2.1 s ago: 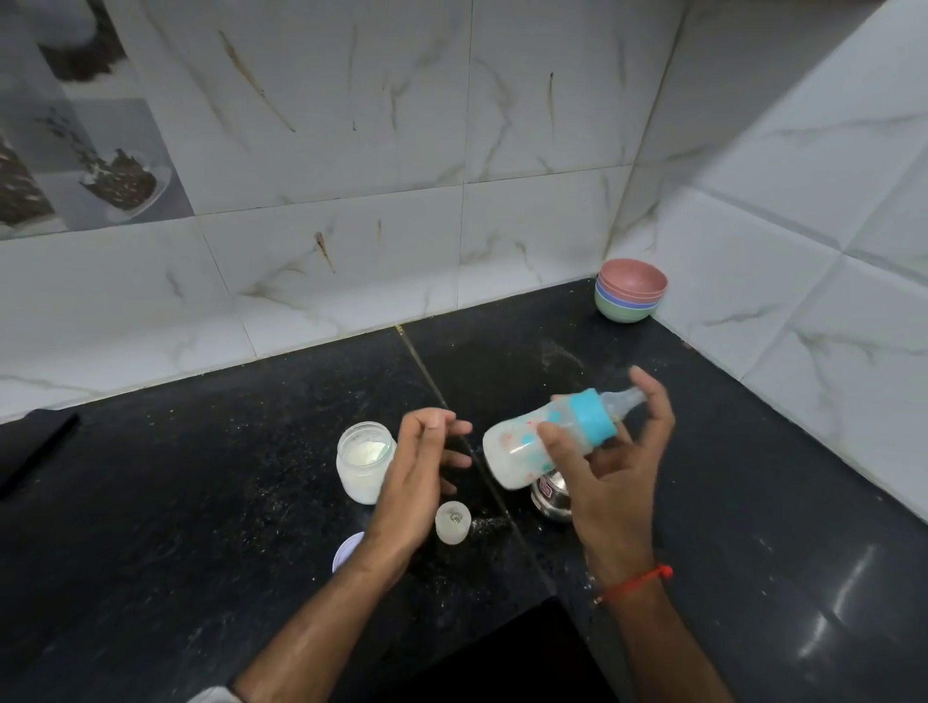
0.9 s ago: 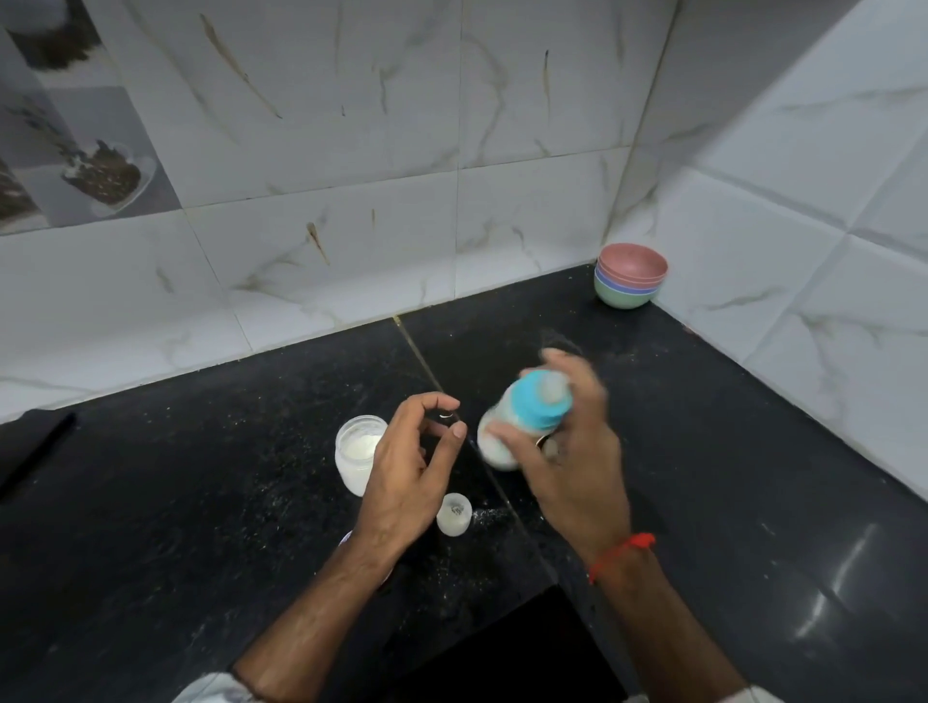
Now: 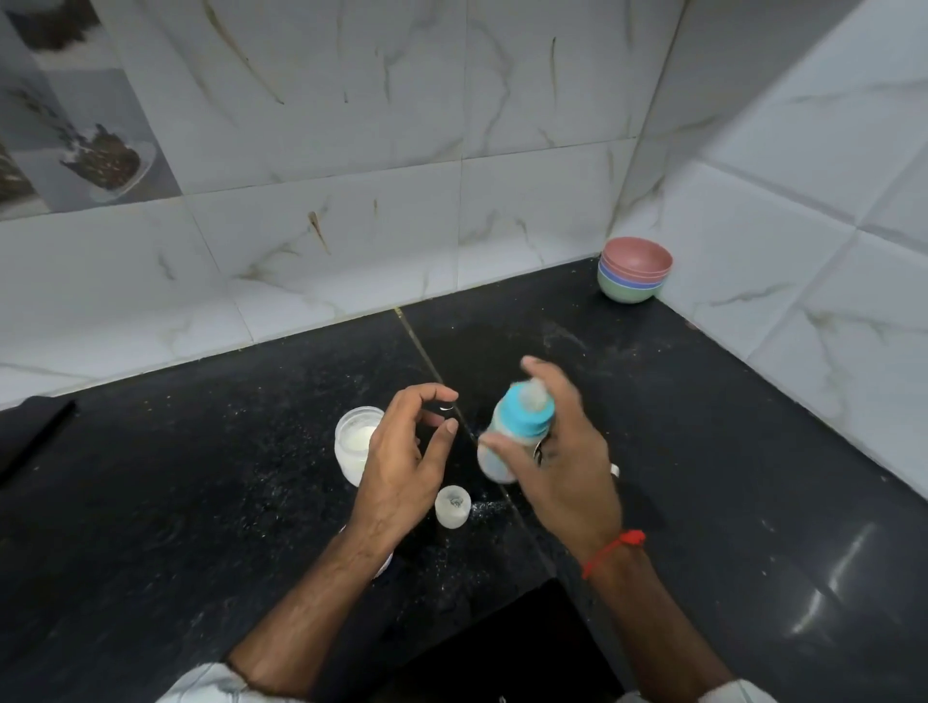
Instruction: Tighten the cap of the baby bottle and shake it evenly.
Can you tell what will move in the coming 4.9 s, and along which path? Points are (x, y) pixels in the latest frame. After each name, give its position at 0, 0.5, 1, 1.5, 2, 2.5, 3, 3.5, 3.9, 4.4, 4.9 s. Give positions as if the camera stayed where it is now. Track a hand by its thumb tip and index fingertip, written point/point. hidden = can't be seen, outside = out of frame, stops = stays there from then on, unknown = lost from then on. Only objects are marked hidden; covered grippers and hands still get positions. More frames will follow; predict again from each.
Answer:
baby bottle with blue collar: (515, 431) (552, 408) (553, 388) (513, 425) (575, 384) (547, 405) (510, 426) (545, 400) (516, 432) (505, 438) (514, 421)
right hand: (489, 432)/(538, 362) (513, 421)/(595, 358) (525, 390)/(623, 316) (487, 430)/(541, 352) (540, 394)/(648, 333) (520, 412)/(622, 344) (487, 427)/(548, 346) (511, 408)/(595, 342) (485, 436)/(545, 361) (483, 433)/(552, 365) (498, 423)/(560, 359)

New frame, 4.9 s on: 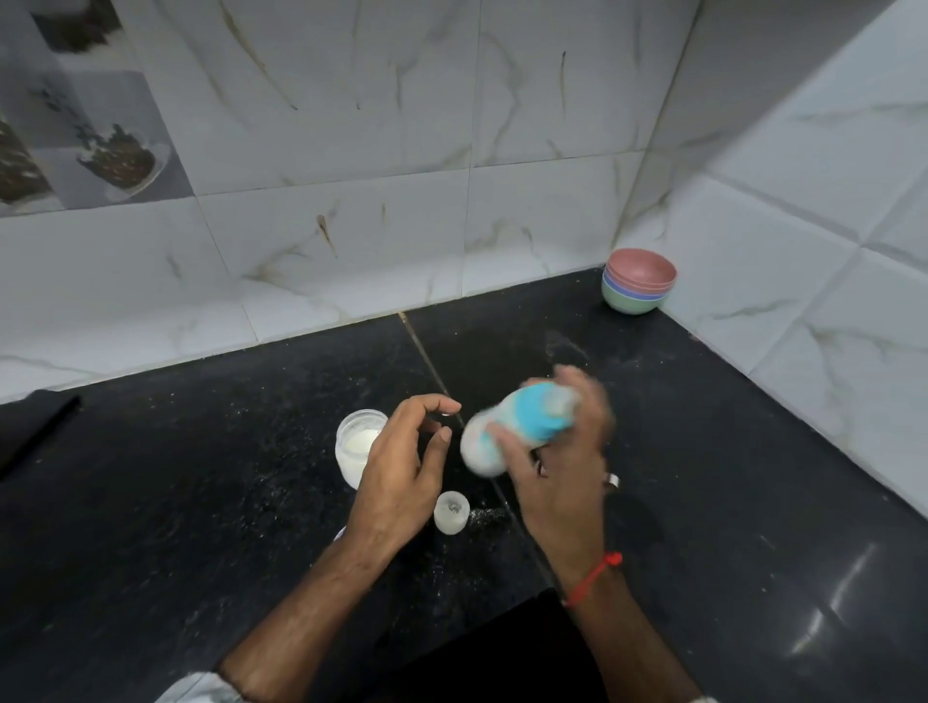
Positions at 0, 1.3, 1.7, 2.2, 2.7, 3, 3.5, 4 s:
baby bottle with blue collar: (515, 428) (547, 424) (620, 412) (542, 466) (611, 416) (601, 412) (505, 484) (588, 410)
right hand: (499, 429)/(562, 367) (516, 435)/(603, 373) (663, 409)/(690, 400) (584, 426)/(598, 397) (652, 407)/(633, 397) (640, 397)/(637, 380) (529, 443)/(549, 373) (623, 393)/(628, 371)

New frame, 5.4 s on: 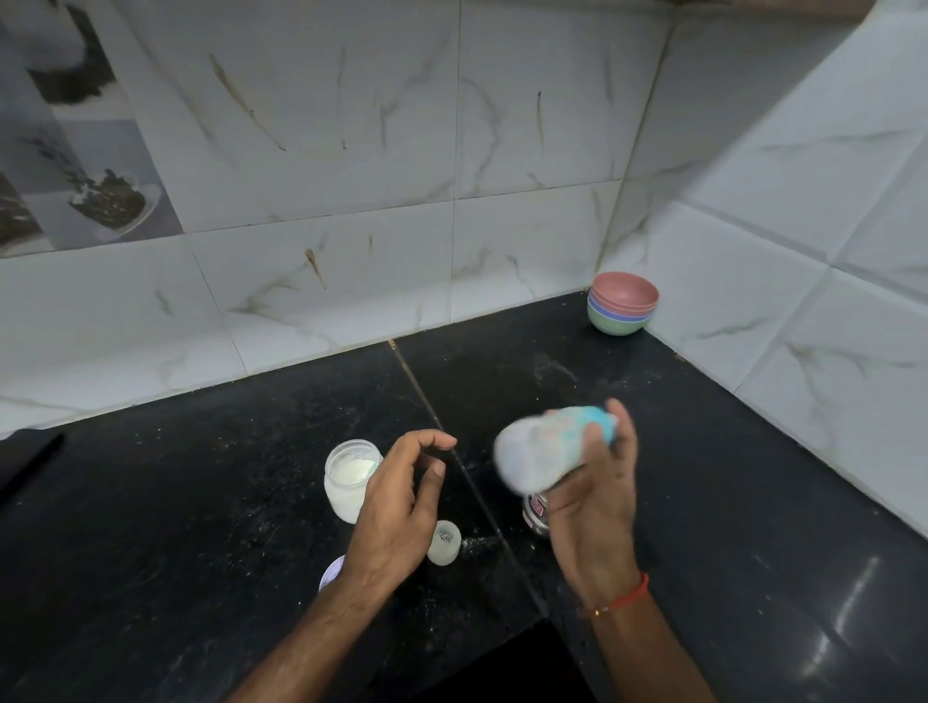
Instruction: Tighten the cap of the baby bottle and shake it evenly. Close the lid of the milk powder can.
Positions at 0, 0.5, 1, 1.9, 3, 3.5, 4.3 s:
baby bottle with blue collar: (551, 448) (536, 471) (530, 471) (591, 422) (510, 415) (479, 420) (474, 415)
left hand: (436, 467)/(453, 444) (440, 460)/(457, 437) (441, 465)/(458, 442) (439, 459)/(457, 438) (403, 484)/(418, 463) (342, 501)/(353, 479) (306, 473)/(306, 458)
right hand: (588, 420)/(590, 400) (563, 438)/(589, 389) (552, 442)/(582, 390) (629, 409)/(628, 394) (487, 423)/(512, 362) (469, 428)/(481, 400) (337, 607)/(320, 548)

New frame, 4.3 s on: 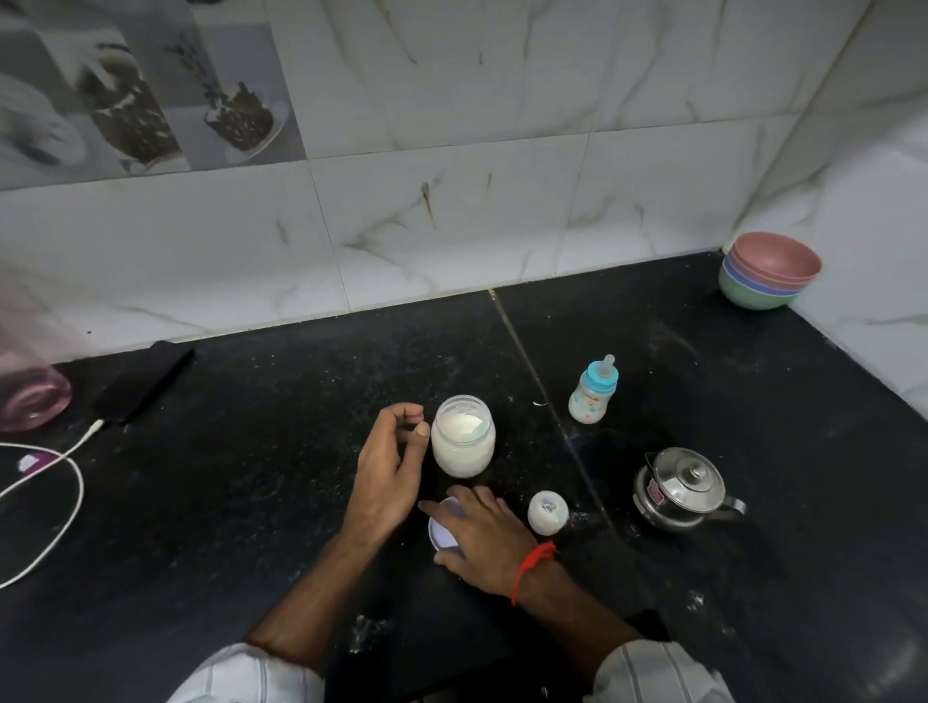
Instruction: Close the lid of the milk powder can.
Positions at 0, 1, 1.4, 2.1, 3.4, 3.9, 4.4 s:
glass milk powder jar: (463, 436) (512, 463) (524, 470) (565, 498) (562, 495) (566, 514) (572, 515)
lavender jar lid: (448, 526) (537, 428) (570, 460) (646, 509) (641, 497) (654, 527) (645, 512)
left hand: (421, 426)/(421, 410) (548, 507)/(510, 410) (555, 518)/(535, 410) (582, 554)/(577, 437) (577, 557)/(583, 430) (581, 580)/(580, 444) (588, 581)/(570, 395)
right hand: (439, 557)/(423, 496) (526, 454)/(542, 419) (559, 486)/(529, 404) (609, 451)/(588, 402) (578, 473)/(579, 421) (593, 536)/(551, 426) (570, 509)/(555, 420)

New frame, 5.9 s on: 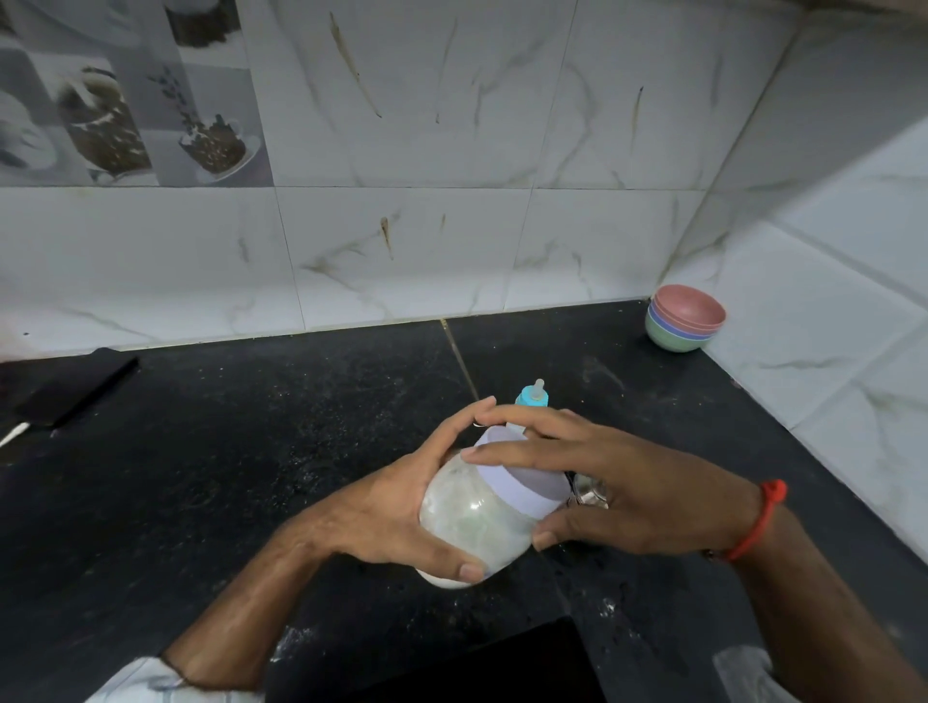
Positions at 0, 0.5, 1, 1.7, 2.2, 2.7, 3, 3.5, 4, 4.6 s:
glass milk powder jar: (481, 516) (481, 521) (479, 521) (479, 518) (478, 512) (471, 476) (475, 463) (456, 416) (467, 415) (467, 415)
lavender jar lid: (523, 471) (522, 480) (521, 483) (518, 481) (510, 455) (498, 458) (492, 438) (457, 399) (472, 393) (472, 393)
small clear bottle cap: hidden hidden hidden hidden hidden hidden (476, 527) (476, 527) (476, 527) (487, 465)
small steel-lidded kettle: (590, 491) (590, 491) (590, 491) (590, 491) (590, 491) (590, 491) (590, 491) (590, 491) (583, 440) (547, 423)
left hand: (478, 569)/(494, 404) (477, 571)/(490, 402) (479, 573)/(488, 404) (484, 568)/(487, 399) (489, 556)/(488, 397) (495, 530)/(482, 368) (506, 510)/(486, 385) (475, 443)/(434, 390) (500, 541)/(481, 474) (494, 483)/(483, 434)
right hand: (529, 534)/(470, 449) (541, 536)/(480, 443) (525, 488)/(498, 405) (512, 510)/(492, 414) (478, 452)/(505, 431) (472, 456)/(485, 411) (467, 444)/(493, 396) (558, 488)/(593, 439) (562, 478)/(589, 431) (539, 454)/(565, 418)

